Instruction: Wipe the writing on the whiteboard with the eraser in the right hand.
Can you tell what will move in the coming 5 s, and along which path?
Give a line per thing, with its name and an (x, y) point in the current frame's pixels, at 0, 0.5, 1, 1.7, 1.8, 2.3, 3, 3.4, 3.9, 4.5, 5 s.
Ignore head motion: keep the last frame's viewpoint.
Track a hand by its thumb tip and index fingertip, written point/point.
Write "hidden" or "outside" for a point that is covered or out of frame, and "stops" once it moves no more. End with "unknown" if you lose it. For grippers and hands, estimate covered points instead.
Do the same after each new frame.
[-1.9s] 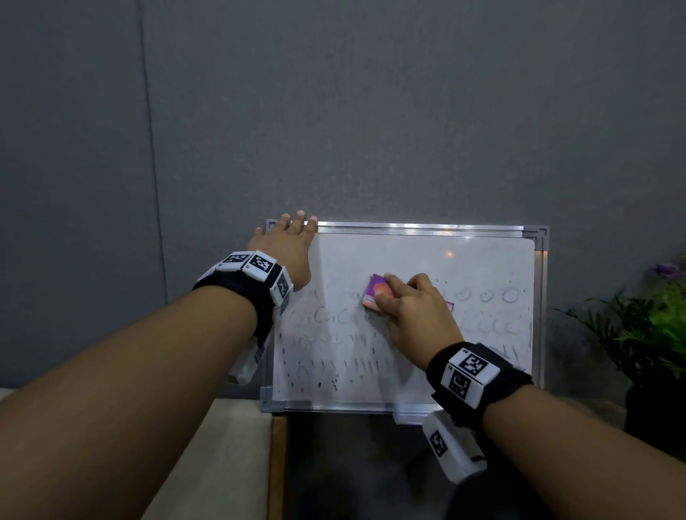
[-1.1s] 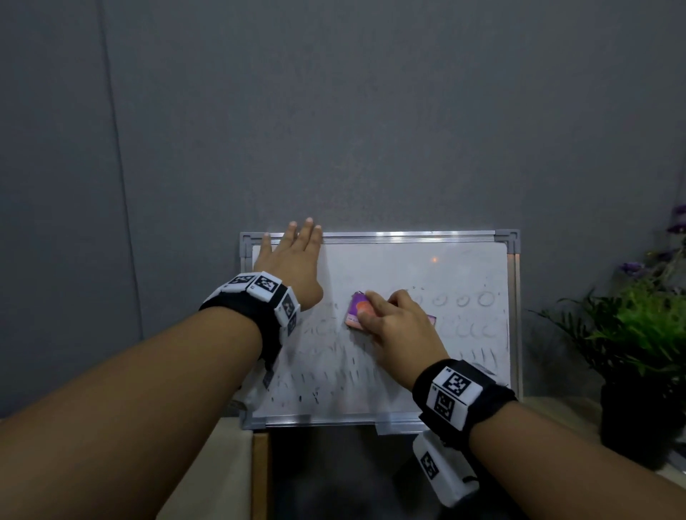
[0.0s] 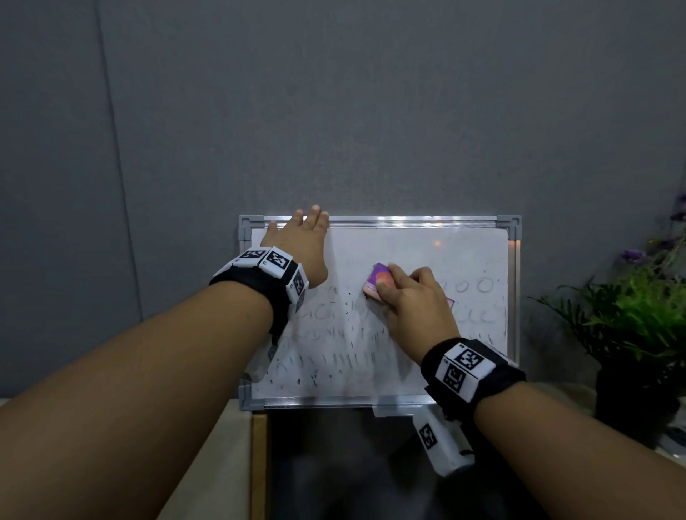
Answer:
purple and orange whiteboard eraser: (406, 295) (413, 293) (417, 298) (437, 308) (435, 301) (442, 301) (452, 314) (461, 313) (469, 308) (500, 307) (510, 307)
right hand: (384, 307)/(382, 294) (393, 303)/(391, 294) (395, 305)/(396, 297) (417, 316)/(416, 303) (417, 309)/(413, 293) (423, 307)/(419, 291) (432, 318)/(428, 303) (440, 319)/(435, 301) (449, 310)/(445, 291) (478, 307)/(477, 293) (487, 301)/(489, 289)

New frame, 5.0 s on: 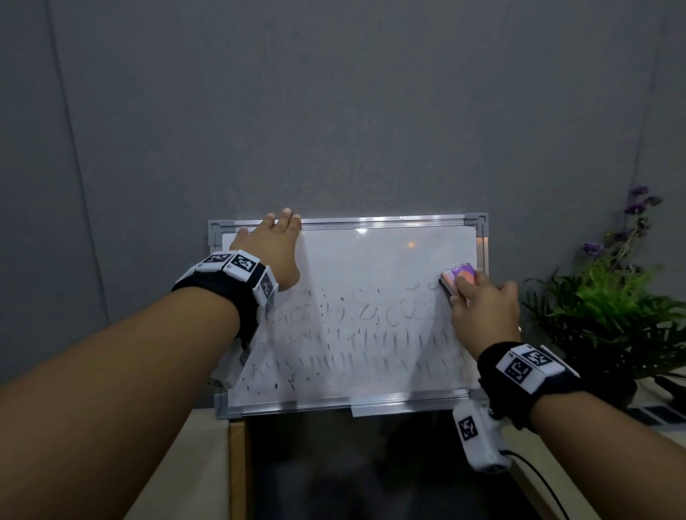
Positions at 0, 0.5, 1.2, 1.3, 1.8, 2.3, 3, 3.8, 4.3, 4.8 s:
purple and orange whiteboard eraser: (480, 302) (484, 307) (477, 328) (483, 329) (481, 325) (474, 324) (464, 320) (448, 304) (438, 305) (426, 311)
right hand: (458, 297)/(460, 285) (463, 302)/(464, 291) (457, 324)/(458, 313) (461, 323)/(463, 313) (461, 314)/(463, 309) (453, 317)/(457, 308) (446, 323)/(447, 305) (430, 306)/(431, 285) (423, 306)/(423, 286) (407, 315)/(406, 297)

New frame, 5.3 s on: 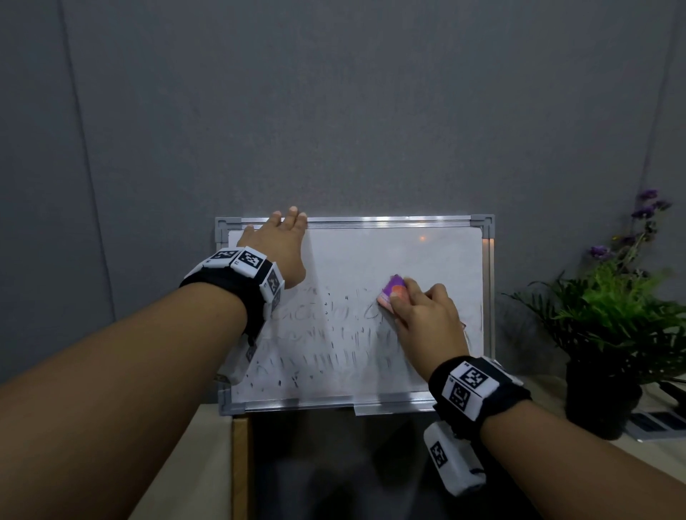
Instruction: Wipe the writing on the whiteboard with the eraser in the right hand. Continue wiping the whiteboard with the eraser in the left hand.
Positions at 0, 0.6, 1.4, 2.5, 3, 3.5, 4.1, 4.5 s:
purple and orange whiteboard eraser: (419, 311) (424, 309) (393, 309) (386, 310) (348, 282) (330, 282) (328, 274) (323, 275)
left hand: (286, 263)/(300, 212) (286, 261)/(301, 212) (286, 262)/(300, 212) (286, 263)/(301, 211) (332, 299)/(327, 247) (341, 291)/(343, 271) (316, 293)/(329, 264) (315, 294)/(324, 261)
right hand: (397, 317)/(400, 301) (402, 323)/(401, 303) (379, 324)/(375, 305) (369, 327)/(366, 311) (360, 304)/(352, 268) (349, 289)/(351, 277) (400, 260)/(392, 222) (403, 255)/(394, 218)

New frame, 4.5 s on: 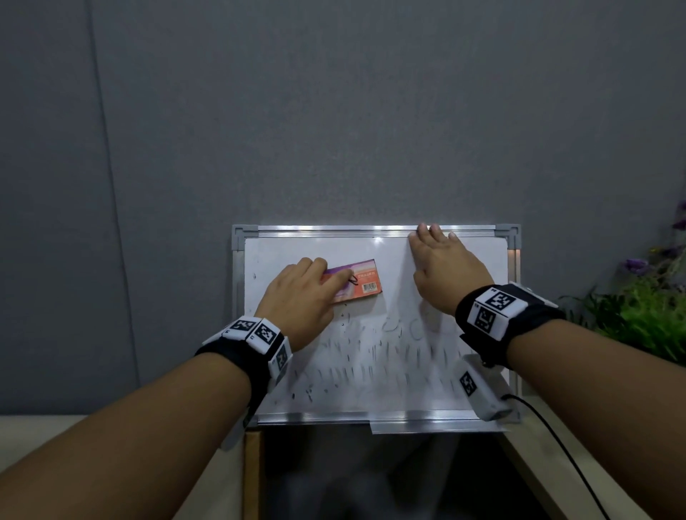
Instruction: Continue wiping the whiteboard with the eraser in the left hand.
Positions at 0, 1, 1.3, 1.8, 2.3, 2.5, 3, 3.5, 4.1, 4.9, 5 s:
purple and orange whiteboard eraser: (340, 285) (320, 299) (324, 306) (311, 297) (272, 273) (285, 304) (260, 293) (266, 288) (266, 294) (260, 322) (256, 302)
left hand: (331, 305)/(341, 271) (310, 316)/(327, 286) (315, 322)/(332, 290) (302, 317)/(313, 285) (274, 301)/(270, 267) (284, 328)/(284, 295) (276, 315)/(252, 278) (281, 307)/(259, 271) (286, 308)/(258, 273) (276, 344)/(256, 306) (273, 321)/(251, 285)

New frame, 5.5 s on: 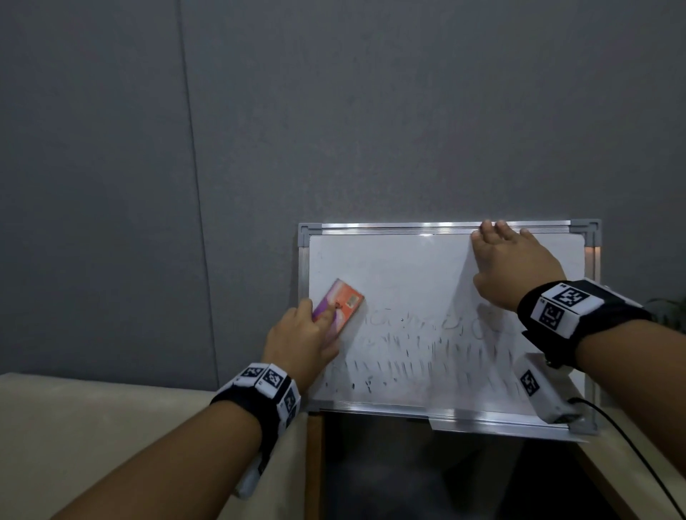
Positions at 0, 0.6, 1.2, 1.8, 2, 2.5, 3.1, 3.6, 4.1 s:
purple and orange whiteboard eraser: (330, 316) (324, 305) (310, 323) (307, 330) (305, 360) (337, 349) (352, 345) (361, 335) (382, 318)
left hand: (339, 343)/(330, 306) (330, 344)/(321, 306) (321, 348)/(308, 312) (318, 353)/(305, 317) (313, 402)/(303, 360) (331, 381)/(332, 346) (346, 374)/(350, 340) (353, 361)/(358, 327) (375, 347)/(381, 312)
right hand: (483, 268)/(477, 226) (485, 268)/(478, 227) (485, 266)/(477, 225) (484, 267)/(477, 227) (484, 267)/(477, 227) (485, 268)/(478, 227) (485, 268)/(477, 226) (483, 269)/(477, 225) (484, 303)/(476, 257)

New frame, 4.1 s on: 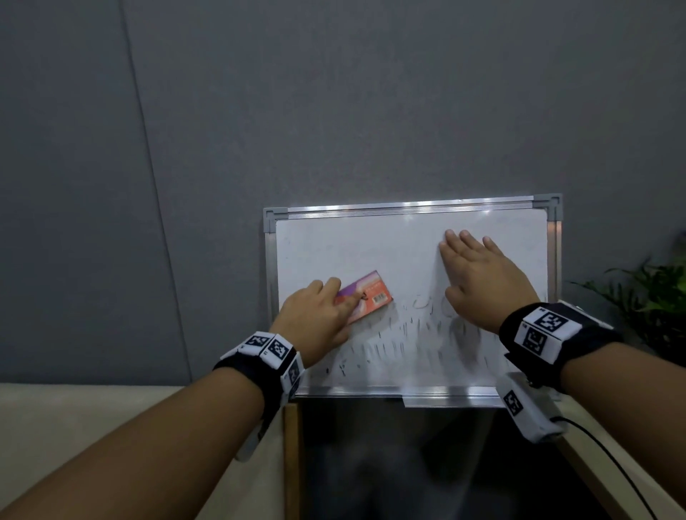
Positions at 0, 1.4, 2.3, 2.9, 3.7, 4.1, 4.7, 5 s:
purple and orange whiteboard eraser: (353, 301) (389, 289) (423, 313) (441, 288) (466, 326) (479, 301) (503, 320) (504, 299)
left hand: (346, 331)/(351, 295) (379, 313)/(391, 278) (402, 334)/(430, 304) (425, 315)/(448, 285) (441, 342)/(468, 315) (463, 320)/(483, 287) (480, 337)/(506, 311) (488, 319)/(511, 290)
right hand: (451, 281)/(443, 236) (471, 313)/(460, 294) (489, 344)/(476, 309) (496, 338)/(486, 297) (542, 311)/(512, 272) (548, 302)/(520, 262) (556, 300)/(528, 258) (559, 300)/(527, 259)

